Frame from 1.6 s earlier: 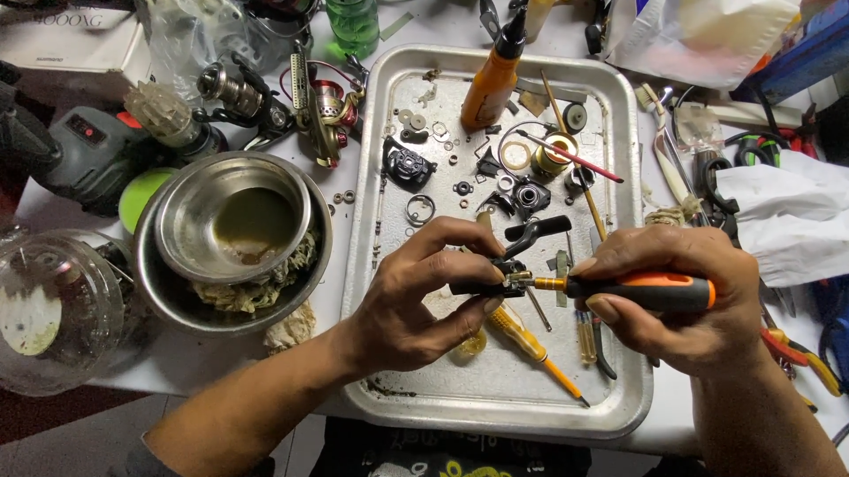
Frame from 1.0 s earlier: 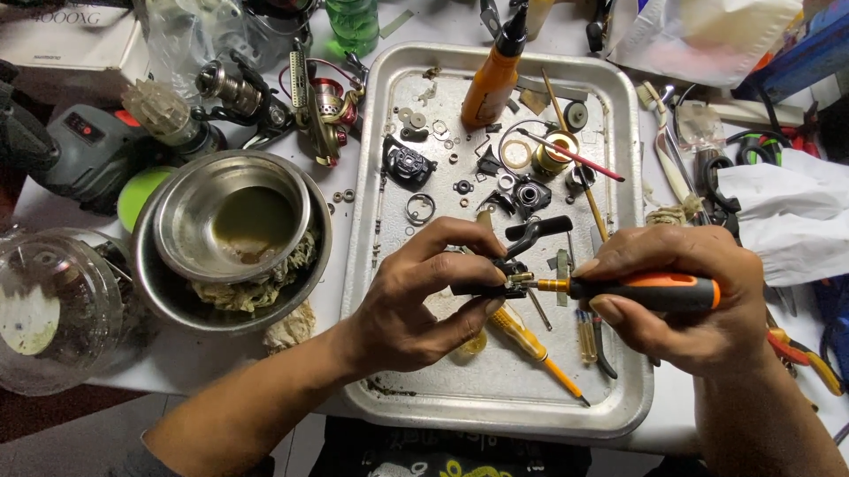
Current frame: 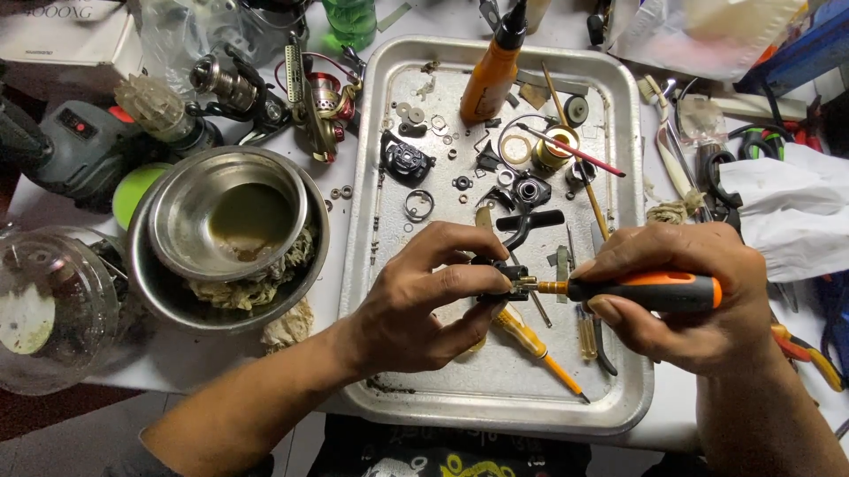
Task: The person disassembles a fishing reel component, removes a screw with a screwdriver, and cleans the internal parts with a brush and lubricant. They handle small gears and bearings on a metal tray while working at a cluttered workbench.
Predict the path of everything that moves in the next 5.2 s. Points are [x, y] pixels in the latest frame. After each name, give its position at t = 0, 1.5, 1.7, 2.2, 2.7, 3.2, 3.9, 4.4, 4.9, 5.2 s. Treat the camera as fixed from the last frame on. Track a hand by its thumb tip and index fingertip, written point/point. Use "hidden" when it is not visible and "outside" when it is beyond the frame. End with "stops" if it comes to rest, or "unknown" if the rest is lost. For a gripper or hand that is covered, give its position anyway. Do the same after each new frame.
orange and black screwdriver: [639, 290] [633, 333] [636, 328] [642, 321] [643, 323] [639, 320] [644, 321] [641, 319] stops
right hand: [592, 299]/[586, 275] [589, 337]/[573, 306] [589, 333]/[580, 296] [589, 331]/[591, 290] [590, 338]/[590, 296] [588, 331]/[588, 293] [593, 339]/[589, 294] [589, 336]/[588, 294] stops

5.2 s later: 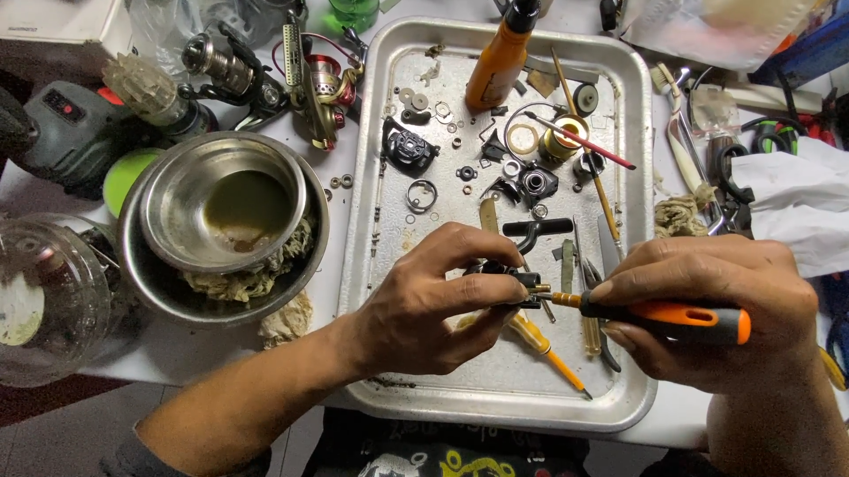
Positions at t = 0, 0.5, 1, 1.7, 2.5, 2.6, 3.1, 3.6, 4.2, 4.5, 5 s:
orange and black screwdriver: [657, 315] [655, 322] [656, 319] [651, 312] [653, 299] [655, 298] [681, 289] [635, 269] [575, 307] [562, 321] [562, 321]
left hand: [512, 301]/[520, 296] [508, 302]/[525, 292] [511, 303]/[524, 297] [515, 308]/[525, 300] [515, 307]/[523, 299] [513, 306]/[522, 294] [516, 307]/[521, 292] [512, 297]/[520, 287] [509, 294]/[516, 285] [507, 292]/[513, 283] [519, 293]/[520, 278]
right hand: [599, 331]/[600, 289] [603, 332]/[597, 298] [594, 333]/[596, 298] [591, 339]/[598, 292] [606, 321]/[610, 273] [606, 319]/[612, 270] [639, 310]/[640, 264] [589, 290]/[631, 287] [548, 329]/[589, 309] [549, 308]/[590, 298] [545, 292]/[557, 271]

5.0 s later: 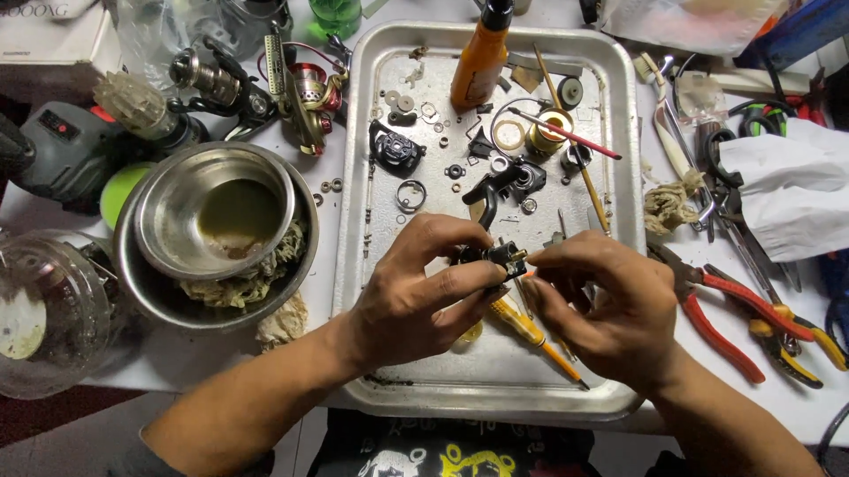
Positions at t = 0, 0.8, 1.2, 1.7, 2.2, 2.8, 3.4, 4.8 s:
black fishing reel body: [492, 257] [488, 258] [486, 262] [488, 270] [487, 261] [488, 238] [482, 254] [419, 173]
left hand: [501, 285]/[498, 269] [497, 286]/[505, 275] [491, 286]/[509, 278] [496, 286]/[495, 251] [473, 283]/[484, 235] [473, 262]/[471, 219] [457, 232]/[467, 226] [406, 192]/[392, 151]
right hand: [527, 283]/[537, 261] [524, 280]/[527, 270] [525, 279]/[534, 273] [527, 278]/[532, 273] [540, 266]/[555, 229] [572, 227]/[579, 183] [565, 221]/[555, 212] [581, 184]/[586, 179]

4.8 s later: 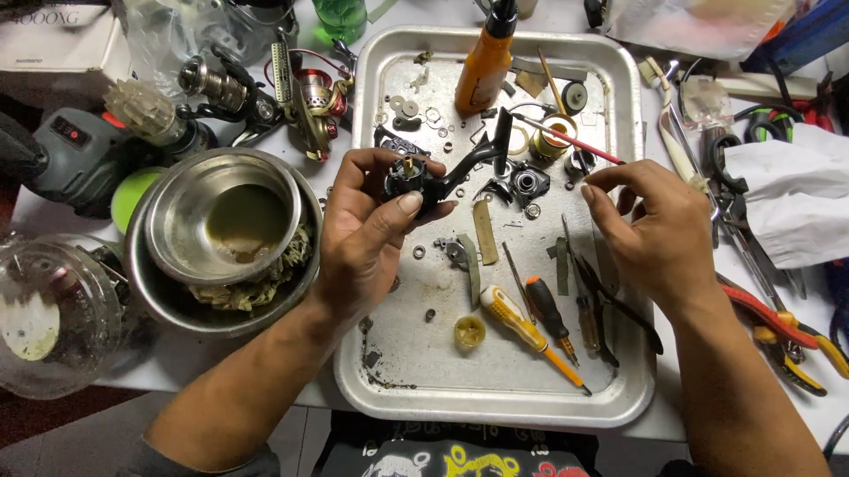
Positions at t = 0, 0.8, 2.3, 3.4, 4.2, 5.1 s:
black fishing reel body: [424, 184] [402, 165] [476, 239] [470, 254] [462, 271] [462, 271]
small cylindrical metal bearing: [430, 315] [430, 315] [546, 307] [496, 278] [487, 252] [504, 265]
left hand: [412, 203]/[398, 162] [397, 190]/[387, 149] [496, 317]/[502, 253] [496, 300]/[501, 273] [481, 269]/[487, 237] [487, 281]/[501, 260]
right hand: [586, 192]/[591, 187] [502, 272]/[507, 255] [563, 311]/[539, 299] [562, 273]/[568, 274] [517, 265]/[514, 248] [581, 169]/[593, 145]

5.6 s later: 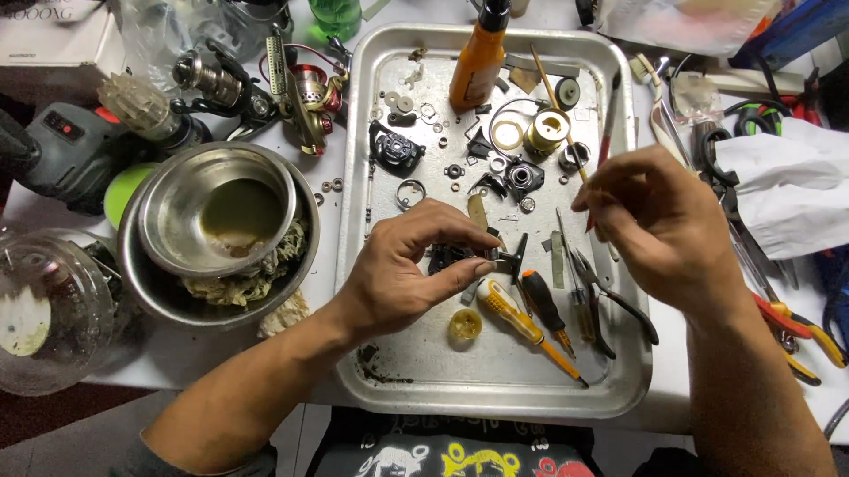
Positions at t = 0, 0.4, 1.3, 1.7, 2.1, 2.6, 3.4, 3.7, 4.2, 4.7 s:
thin red-handled brush: [604, 152] [601, 281] [503, 325] [522, 317] [635, 274] [636, 277] [640, 285] [644, 284] [634, 286] [518, 301]
small cylindrical metal bearing: [495, 254] [477, 233] [470, 236] [472, 241] [497, 264] [496, 270] [497, 269] [504, 275] [495, 262] [494, 258]
left hand: [484, 269]/[489, 246] [476, 247]/[468, 231] [464, 244]/[466, 233] [471, 248]/[470, 235] [485, 276]/[492, 253] [488, 282]/[492, 259] [486, 277]/[496, 256] [493, 285]/[504, 260] [487, 276]/[491, 255] [485, 271]/[492, 251]
right hand: [596, 208]/[596, 192] [614, 289]/[579, 280] [502, 332]/[478, 322] [527, 328]/[505, 323] [669, 283]/[643, 266] [666, 287]/[634, 268] [660, 288]/[619, 277] [664, 285]/[634, 280] [654, 297]/[619, 278] [517, 307]/[505, 306]

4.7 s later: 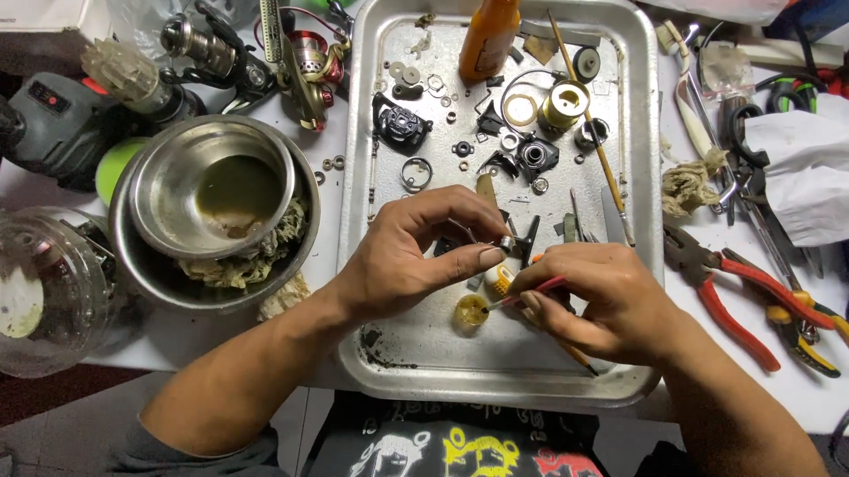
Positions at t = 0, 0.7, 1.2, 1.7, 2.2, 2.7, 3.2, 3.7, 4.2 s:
thin red-handled brush: [533, 291] [535, 279] [534, 273] [542, 318] [553, 348] [550, 350] [566, 337] [568, 318] [662, 319]
small cylindrical metal bearing: [507, 244] [508, 246] [507, 246] [500, 261] [485, 306] [482, 303] [481, 302] [480, 303] [501, 292]
left hand: [497, 258]/[504, 236] [497, 261]/[504, 240] [498, 259]/[501, 239] [492, 275]/[497, 262] [475, 311]/[476, 292] [476, 314]/[478, 289] [475, 314]/[475, 289] [476, 316]/[474, 294] [484, 303]/[505, 287]
right hand: [529, 296]/[516, 294] [528, 282]/[526, 281] [526, 279]/[527, 272] [533, 331]/[526, 313] [550, 358]/[544, 332] [562, 366]/[554, 343] [570, 345]/[567, 328] [572, 319]/[570, 318] [678, 330]/[659, 300]

